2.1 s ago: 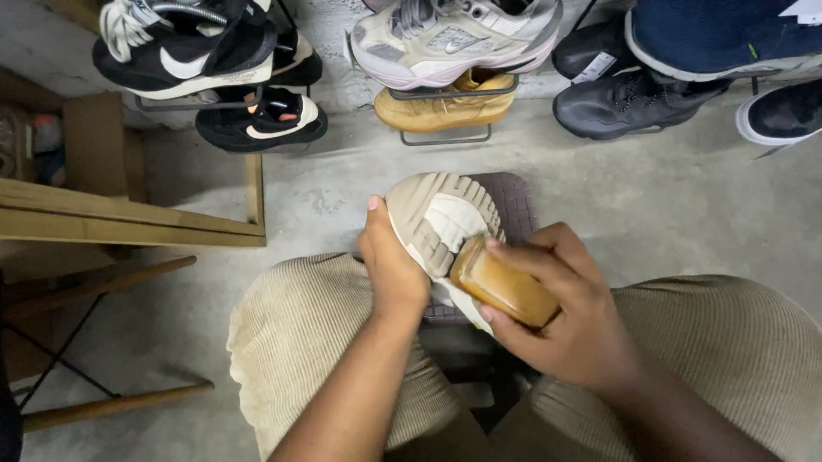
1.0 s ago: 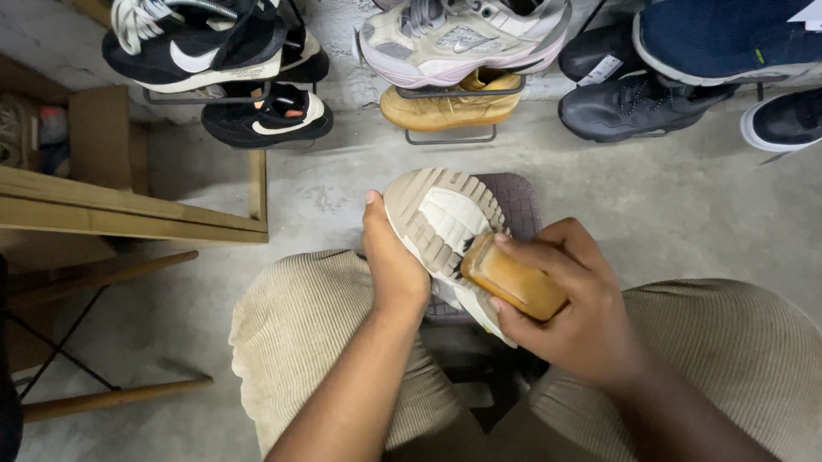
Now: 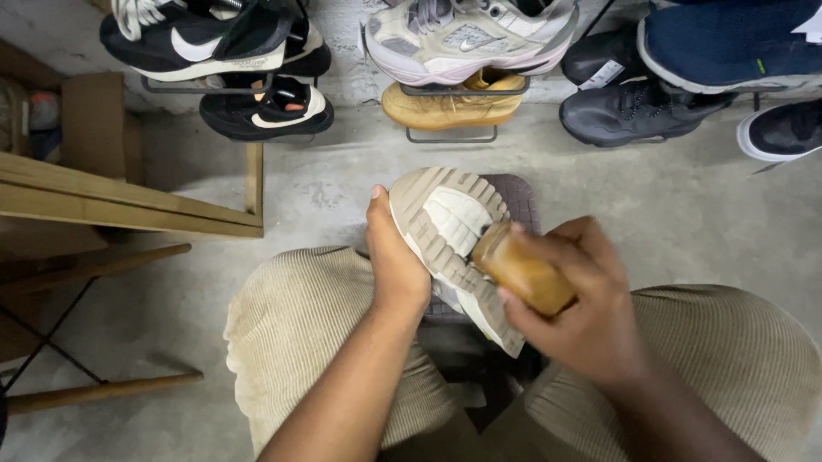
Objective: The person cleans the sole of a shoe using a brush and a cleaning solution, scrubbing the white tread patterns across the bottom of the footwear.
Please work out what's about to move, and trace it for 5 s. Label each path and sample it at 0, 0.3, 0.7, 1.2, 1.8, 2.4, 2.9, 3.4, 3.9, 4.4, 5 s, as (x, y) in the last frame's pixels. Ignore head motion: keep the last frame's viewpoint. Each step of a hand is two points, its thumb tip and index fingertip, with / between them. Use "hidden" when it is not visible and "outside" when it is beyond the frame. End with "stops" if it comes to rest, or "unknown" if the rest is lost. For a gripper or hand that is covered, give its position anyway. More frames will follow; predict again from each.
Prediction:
sneaker with beige and white sole: (456, 254) (461, 261) (459, 251) (450, 251) (453, 254) (461, 264) (459, 266) (467, 268) (463, 268) (458, 264) (458, 263)
wooden scrub brush with black bristles: (523, 271) (521, 273) (498, 300) (518, 275) (521, 269) (522, 270) (516, 276) (538, 252) (531, 265) stops
left hand: (376, 192)/(433, 185) (386, 192)/(441, 198) (384, 190)/(440, 188) (367, 192)/(417, 186) (366, 193)/(416, 191) (379, 194)/(435, 186) (382, 189)/(432, 197) (378, 190)/(428, 193) (377, 187)/(428, 191) (366, 188)/(421, 178) (364, 190)/(413, 181)
right hand: (501, 296)/(514, 236) (500, 296)/(520, 230) (481, 326)/(487, 265) (500, 295)/(509, 234) (505, 291)/(515, 235) (502, 296)/(524, 231) (495, 302)/(510, 237) (519, 267)/(542, 214) (511, 285)/(529, 222) (514, 281)/(537, 221) (517, 276)/(533, 215)

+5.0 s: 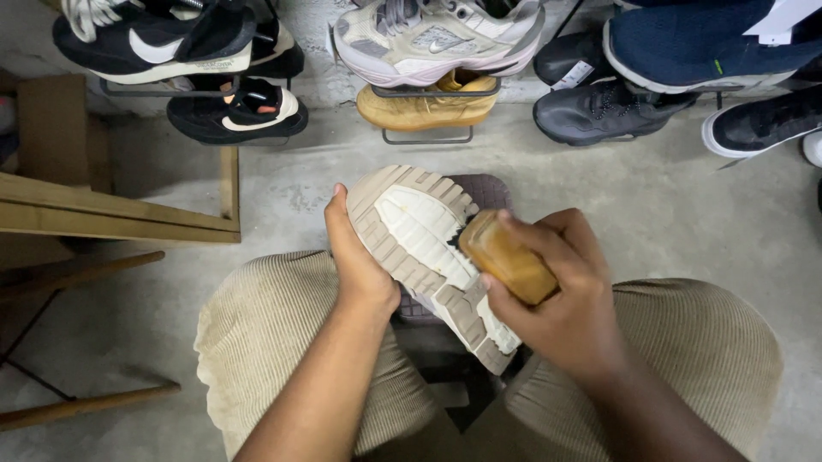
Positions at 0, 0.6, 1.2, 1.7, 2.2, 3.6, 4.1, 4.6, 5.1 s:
sneaker with beige and white sole: (435, 263) (445, 269) (447, 271) (446, 272) (449, 276) (444, 266) (432, 258) (429, 255) (422, 241)
wooden scrub brush with black bristles: (507, 258) (527, 243) (541, 237) (535, 242) (523, 253) (534, 241) (496, 275) (498, 270) (476, 289)
left hand: (339, 192)/(389, 182) (346, 188)/(398, 184) (348, 191)/(402, 187) (349, 192)/(405, 186) (360, 190)/(410, 194) (342, 192)/(392, 184) (335, 193)/(381, 178) stops
right hand: (492, 275)/(505, 214) (509, 259)/(533, 199) (522, 252)/(549, 193) (517, 259)/(546, 200) (504, 275)/(528, 210) (515, 258)/(537, 199) (479, 296)/(485, 234) (481, 290)/(491, 226) (461, 312)/(467, 253)

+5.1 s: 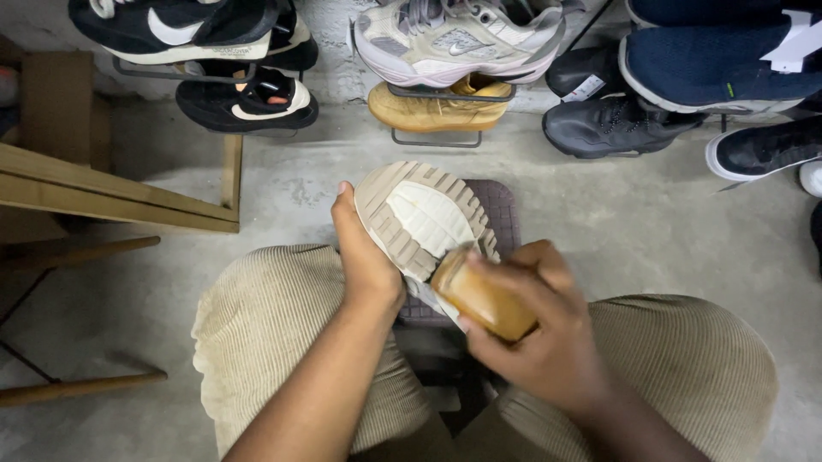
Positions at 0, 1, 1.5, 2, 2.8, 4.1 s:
wooden scrub brush with black bristles: (483, 295) (498, 282) (494, 297) (514, 271) (488, 289) (492, 277)
left hand: (345, 189)/(395, 181) (340, 186)/(385, 179) (339, 186)/(386, 179) (338, 187)/(386, 177) (337, 179)/(383, 169) (342, 172)/(383, 163)
right hand: (466, 317)/(476, 259) (480, 303)/(487, 245) (477, 325)/(474, 262) (498, 293)/(506, 231) (472, 318)/(481, 255) (474, 297)/(489, 240)

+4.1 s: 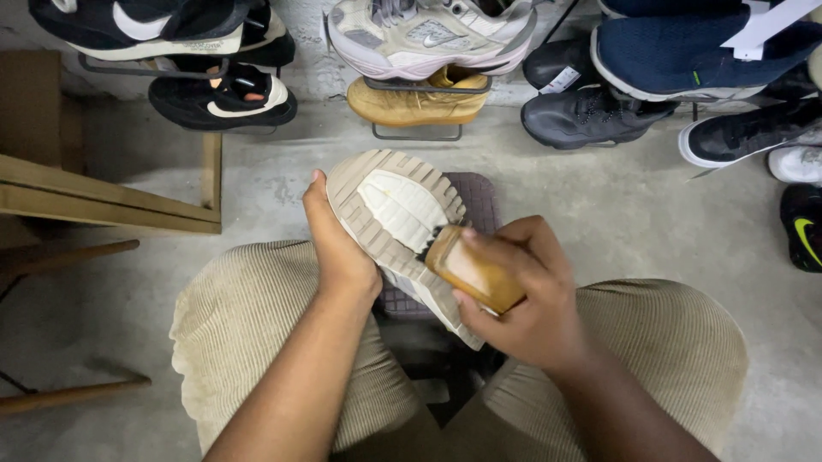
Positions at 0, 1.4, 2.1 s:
sneaker with beige and white sole: (406, 240) (415, 246) (419, 252)
wooden scrub brush with black bristles: (474, 269) (505, 241) (499, 241)
right hand: (456, 290)/(469, 233) (489, 251)/(510, 206) (486, 251)/(502, 202)

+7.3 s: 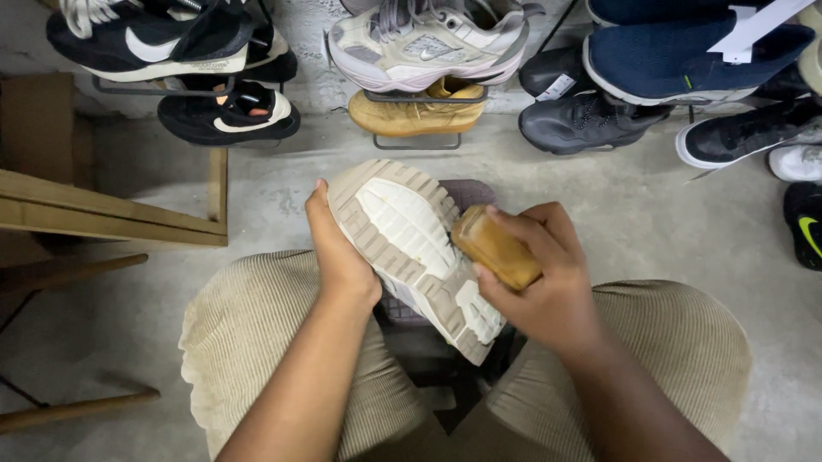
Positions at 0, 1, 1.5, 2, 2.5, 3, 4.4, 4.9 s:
sneaker with beige and white sole: (416, 255) (443, 266) (441, 269) (439, 265) (437, 251) (437, 264) (427, 260) (419, 248)
wooden scrub brush with black bristles: (496, 248) (439, 287) (463, 263) (469, 233) (420, 310) (493, 216) (473, 228) (427, 302)
left hand: (324, 174)/(364, 166) (379, 192)/(421, 203) (381, 182)/(409, 195) (376, 175)/(413, 190) (369, 186)/(407, 214) (364, 181)/(401, 185) (347, 179)/(384, 174) (349, 179)/(386, 176)
right hand: (480, 262)/(490, 215) (459, 297)/(429, 294) (473, 282)/(459, 265) (486, 243)/(479, 212) (418, 330)/(411, 322) (498, 235)/(507, 199) (492, 237)/(481, 211) (425, 321)/(406, 329)

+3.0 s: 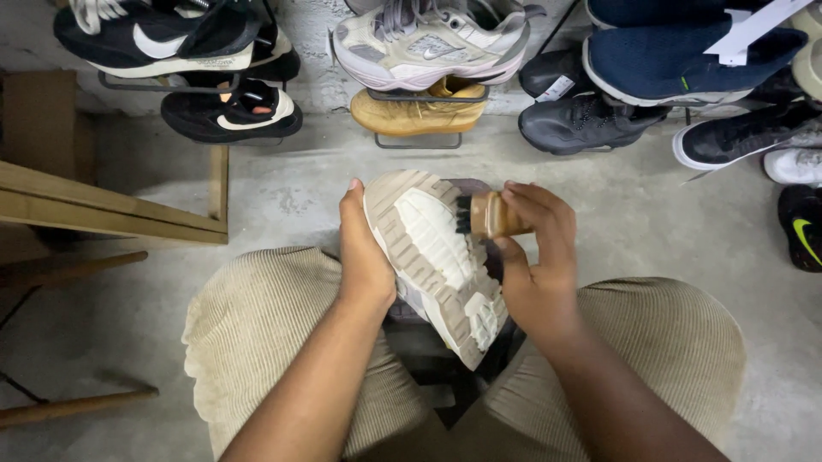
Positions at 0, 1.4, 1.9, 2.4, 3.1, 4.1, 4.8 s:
sneaker with beige and white sole: (435, 263) (426, 259) (417, 247) (427, 258) (421, 259) (421, 253) (421, 252)
wooden scrub brush with black bristles: (492, 214) (472, 227) (426, 299) (496, 212) (480, 224) (484, 232) (495, 219)
left hand: (364, 179)/(400, 184) (347, 178)/(383, 174) (348, 177)/(385, 176) (337, 173)/(376, 169) (331, 180)/(363, 192) (331, 190)/(364, 192) (332, 196)/(368, 196)
right hand: (497, 233)/(506, 198) (490, 236)/(480, 210) (424, 318)/(405, 326) (506, 230)/(505, 197) (496, 245)/(492, 208) (496, 241)/(486, 215) (511, 226)/(495, 207)

